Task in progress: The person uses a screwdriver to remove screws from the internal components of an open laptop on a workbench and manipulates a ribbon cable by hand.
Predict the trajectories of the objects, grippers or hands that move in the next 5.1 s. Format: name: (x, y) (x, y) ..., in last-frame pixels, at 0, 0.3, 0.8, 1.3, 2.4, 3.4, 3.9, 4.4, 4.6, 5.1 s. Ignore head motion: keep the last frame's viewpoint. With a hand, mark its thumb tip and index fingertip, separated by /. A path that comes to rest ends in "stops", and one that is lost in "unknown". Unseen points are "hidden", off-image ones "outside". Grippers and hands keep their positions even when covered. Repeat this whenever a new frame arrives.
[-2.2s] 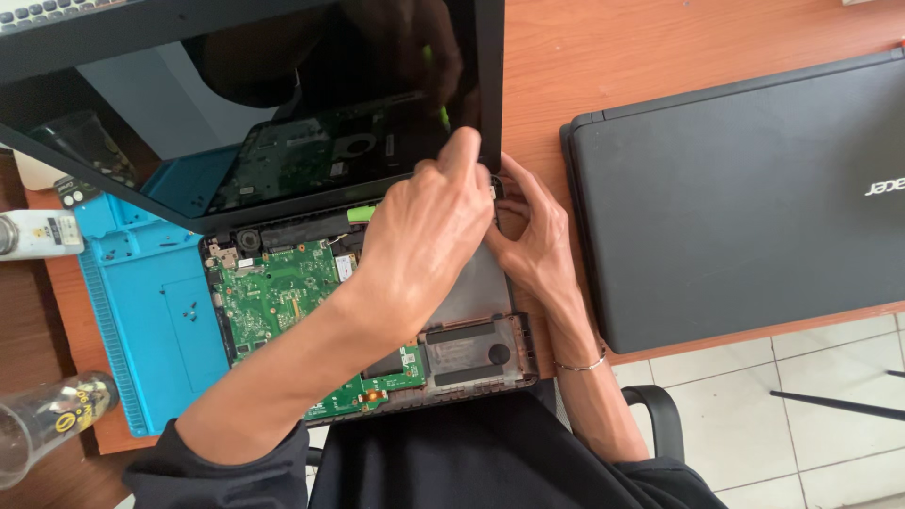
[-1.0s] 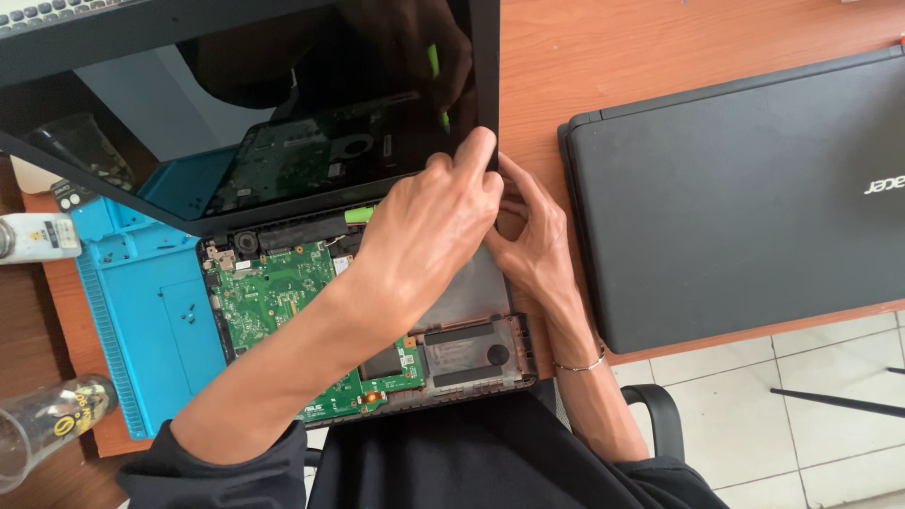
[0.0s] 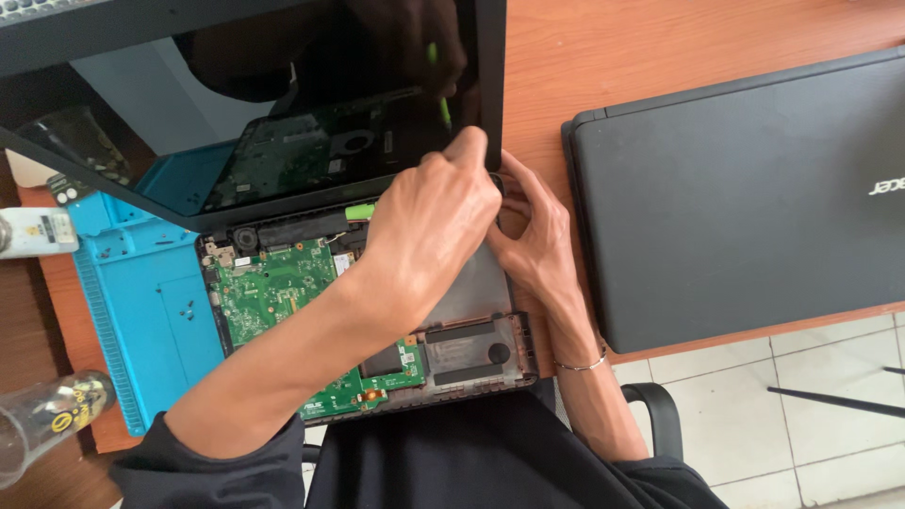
left hand: (447, 200)/(447, 178) (444, 200)/(447, 173) (455, 198)/(461, 185) (438, 197)/(445, 170) (442, 199)/(453, 171) (445, 205)/(456, 185) (438, 204)/(447, 183) (447, 202)/(455, 183) (432, 203)/(435, 191) (442, 197)/(442, 188)

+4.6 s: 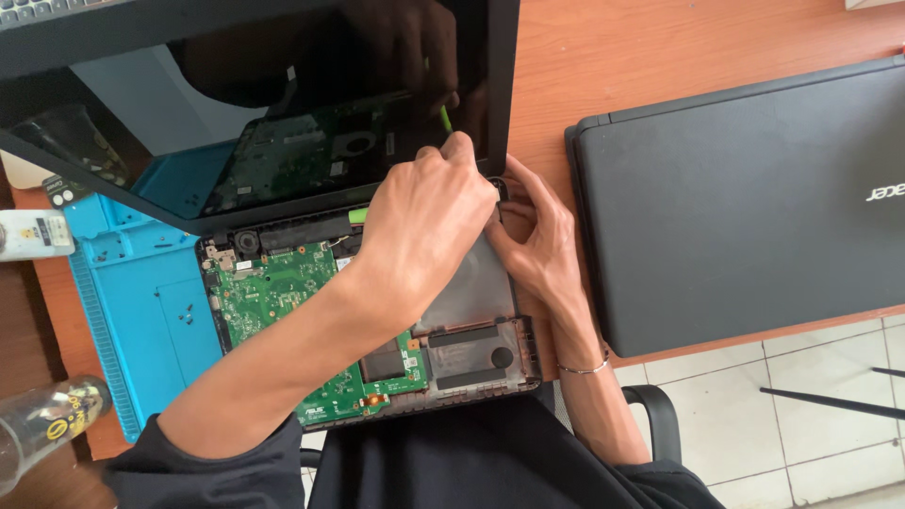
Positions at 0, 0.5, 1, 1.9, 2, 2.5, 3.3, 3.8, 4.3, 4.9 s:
left hand: (436, 206)/(439, 194) (446, 200)/(447, 191) (445, 203)/(447, 196) (459, 210)/(462, 198) (453, 206)/(455, 196) (458, 209)/(462, 196) (463, 212)/(473, 194) (469, 213)/(476, 202) (472, 210)/(477, 195) (450, 206)/(452, 202)

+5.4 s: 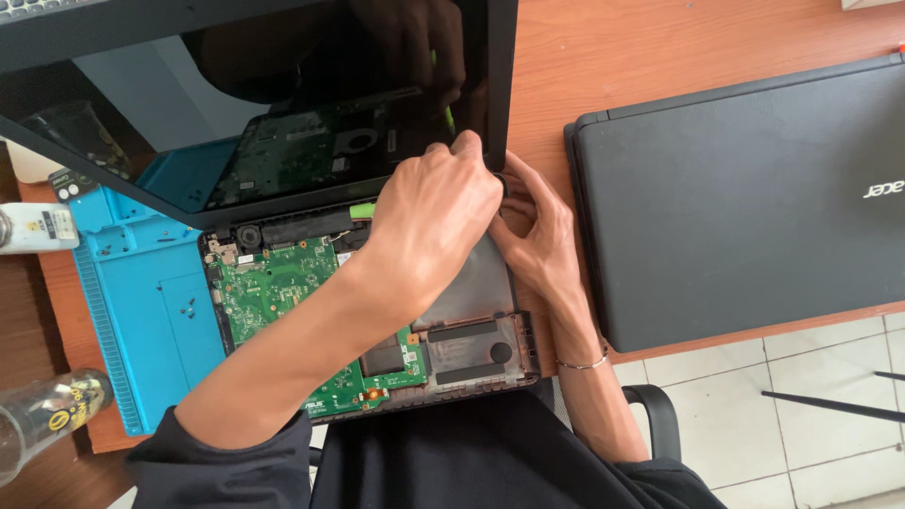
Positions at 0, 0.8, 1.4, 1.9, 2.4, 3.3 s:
left hand: (450, 201)/(453, 190) (460, 210)/(469, 189) (467, 205)/(475, 190) (466, 191)/(467, 181) (451, 197)/(454, 184) (134, 343)/(146, 342)

